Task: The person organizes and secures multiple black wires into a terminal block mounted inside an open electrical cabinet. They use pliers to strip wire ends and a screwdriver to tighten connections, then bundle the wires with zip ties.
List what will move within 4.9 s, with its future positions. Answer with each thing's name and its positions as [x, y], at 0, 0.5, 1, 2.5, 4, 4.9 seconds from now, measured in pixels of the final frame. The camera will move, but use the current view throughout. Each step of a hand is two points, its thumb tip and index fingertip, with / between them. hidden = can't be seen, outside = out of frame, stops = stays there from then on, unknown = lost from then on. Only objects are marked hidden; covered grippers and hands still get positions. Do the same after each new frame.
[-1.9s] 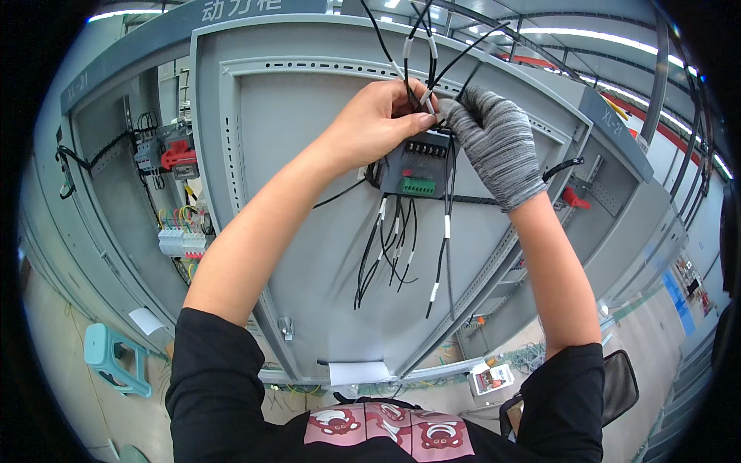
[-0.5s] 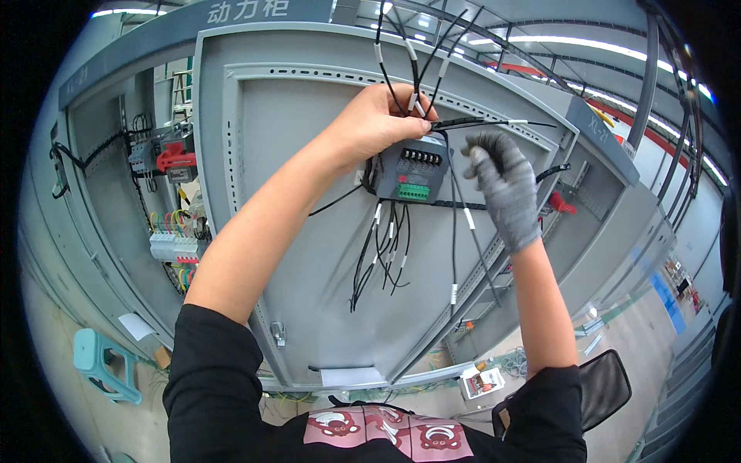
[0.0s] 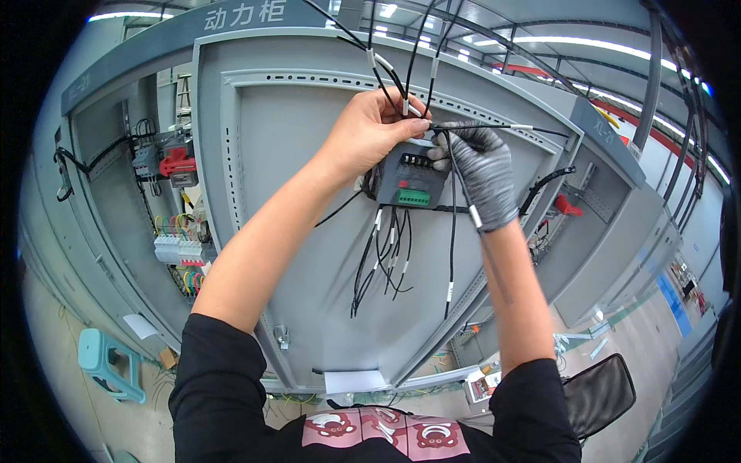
left hand: [427, 127]/[425, 117] [429, 133]/[438, 120] [438, 135]/[432, 129] [440, 123]/[438, 118] [447, 127]/[438, 123] [447, 118]/[446, 114]
right hand: [442, 135]/[441, 131] [423, 165]/[440, 133] [461, 133]/[457, 121] [453, 149]/[446, 135] [453, 127]/[456, 113] [456, 134]/[462, 125]

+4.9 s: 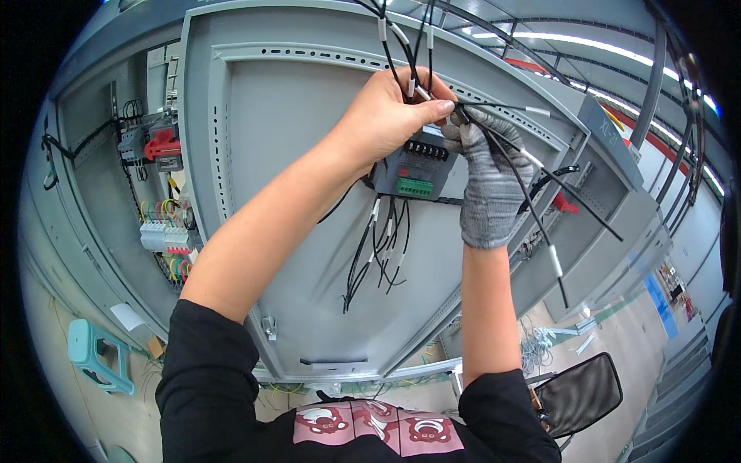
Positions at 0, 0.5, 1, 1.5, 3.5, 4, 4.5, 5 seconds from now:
bundle of black wires with white labels: [425, 91] [426, 95] [419, 95] [420, 91] [449, 92] [444, 87] [439, 87] [429, 81]
left hand: [455, 105]/[453, 102] [456, 115]/[448, 111] [465, 118]/[445, 117] [466, 114]/[447, 115] [410, 117]/[406, 108] [423, 114]/[416, 107] [420, 91]/[410, 97] [413, 114]/[410, 109]
right hand: [463, 123]/[470, 114] [461, 102]/[464, 103] [476, 112]/[468, 90] [484, 108]/[468, 100] [438, 111]/[445, 117] [437, 114]/[442, 111] [435, 114]/[441, 121] [432, 115]/[435, 118]

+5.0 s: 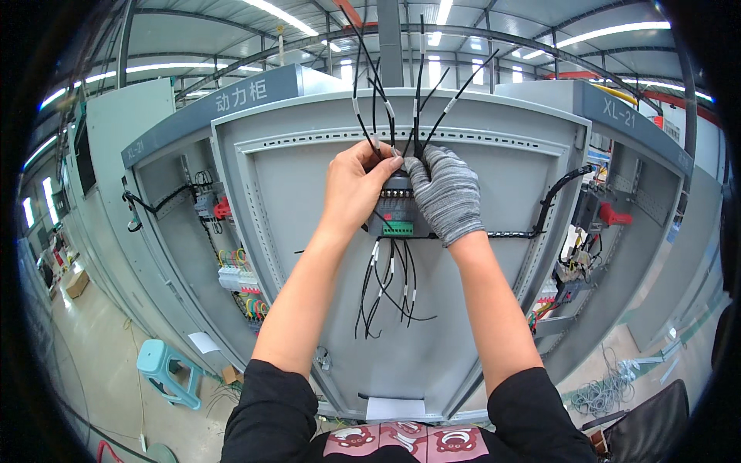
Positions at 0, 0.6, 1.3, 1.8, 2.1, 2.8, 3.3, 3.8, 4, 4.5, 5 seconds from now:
bundle of black wires with white labels: [403, 130] [404, 126] [402, 137] [396, 137] [398, 133] [398, 133] [398, 126] [392, 125] [387, 124] [384, 122] [391, 128]
left hand: [395, 163]/[393, 159] [399, 141]/[388, 142] [389, 170]/[379, 168] [391, 170]/[390, 165] [401, 173]/[391, 168] [380, 168]/[382, 163] [396, 163]/[385, 165] [388, 151]/[387, 149] [378, 148]/[376, 146] [385, 147]/[378, 148] [381, 146]/[378, 142]
right hand: [413, 160]/[423, 161] [411, 161]/[421, 162] [411, 157]/[425, 158] [417, 157]/[421, 149] [412, 156]/[423, 147] [409, 156]/[423, 151] [411, 158]/[421, 153] [410, 159]/[411, 154] [399, 163]/[401, 157] [396, 158]/[401, 154] [401, 162]/[409, 157]

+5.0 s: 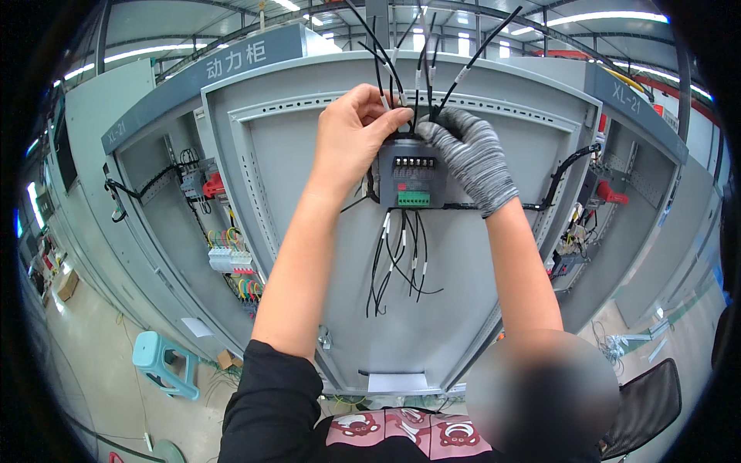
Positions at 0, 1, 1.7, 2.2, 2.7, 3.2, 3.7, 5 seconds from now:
yellow-handled cutting pliers: hidden hidden hidden hidden hidden hidden [600, 59] [620, 51]
left hand: [399, 112]/[393, 107] [412, 348]/[421, 351] [477, 438]/[482, 438] [528, 450]/[531, 447] [488, 424]/[486, 419] [454, 401]/[452, 396] [471, 386]/[468, 381] [616, 268]/[629, 260]
right hand: [418, 129]/[423, 124] [452, 319]/[457, 315] outside outside [574, 339]/[573, 337] [601, 60]/[601, 63] [613, 67]/[606, 60] [623, 59]/[624, 57]

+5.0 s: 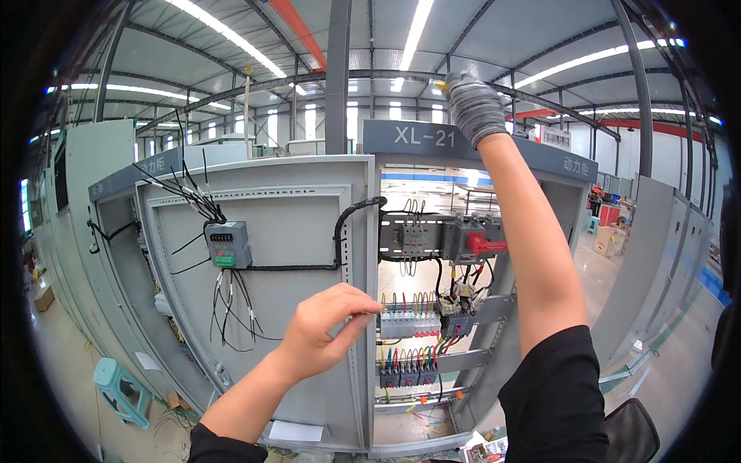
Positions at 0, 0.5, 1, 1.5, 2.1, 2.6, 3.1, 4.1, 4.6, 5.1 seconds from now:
yellow-handled cutting pliers: [443, 86] [516, 68] [492, 292] [349, 338] [195, 289] [206, 264] stops
black zip tie tail: [188, 244] [188, 244] [188, 244] [188, 244] [199, 237] stops
left hand: [360, 317]/[373, 308] [392, 163]/[393, 147] [396, 112]/[386, 104] [356, 331]/[349, 326] [193, 240]/[191, 234] [195, 230]/[191, 228] unknown
right hand: [447, 93]/[452, 89] [516, 75]/[518, 75] [497, 291]/[486, 287] [348, 357]/[341, 349] [189, 287]/[182, 296] [196, 267]/[193, 272] [200, 271]/[198, 275] [203, 268]/[197, 273] [205, 269]/[199, 278] [200, 269]/[195, 273]

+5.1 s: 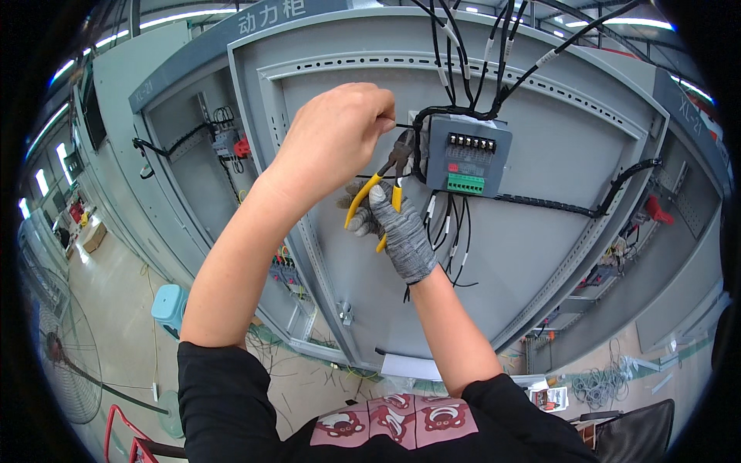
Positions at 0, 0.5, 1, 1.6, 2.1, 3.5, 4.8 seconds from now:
bundle of black wires with white labels: [479, 75] [479, 75] [479, 75] [479, 75] [479, 75] [503, 33] [506, 42]
yellow-handled cutting pliers: [384, 183] [392, 182] [385, 229] [388, 223] [392, 216] outside outside
black zip tie tail: [402, 126] [402, 126] [390, 164] [394, 165] [395, 167] hidden hidden
black zip tie tail: [365, 176] [365, 176] [365, 176] [396, 178] [395, 177] hidden hidden
left hand: [385, 120]/[376, 115] [386, 123]/[379, 118] [375, 167]/[369, 166] [381, 173]/[377, 171] [383, 175]/[378, 172] [509, 45]/[505, 24] outside
right hand: [375, 184]/[353, 188] [387, 175]/[365, 189] [373, 227]/[362, 232] [372, 226]/[362, 231] [379, 215]/[367, 226] [533, 12]/[530, 5] outside

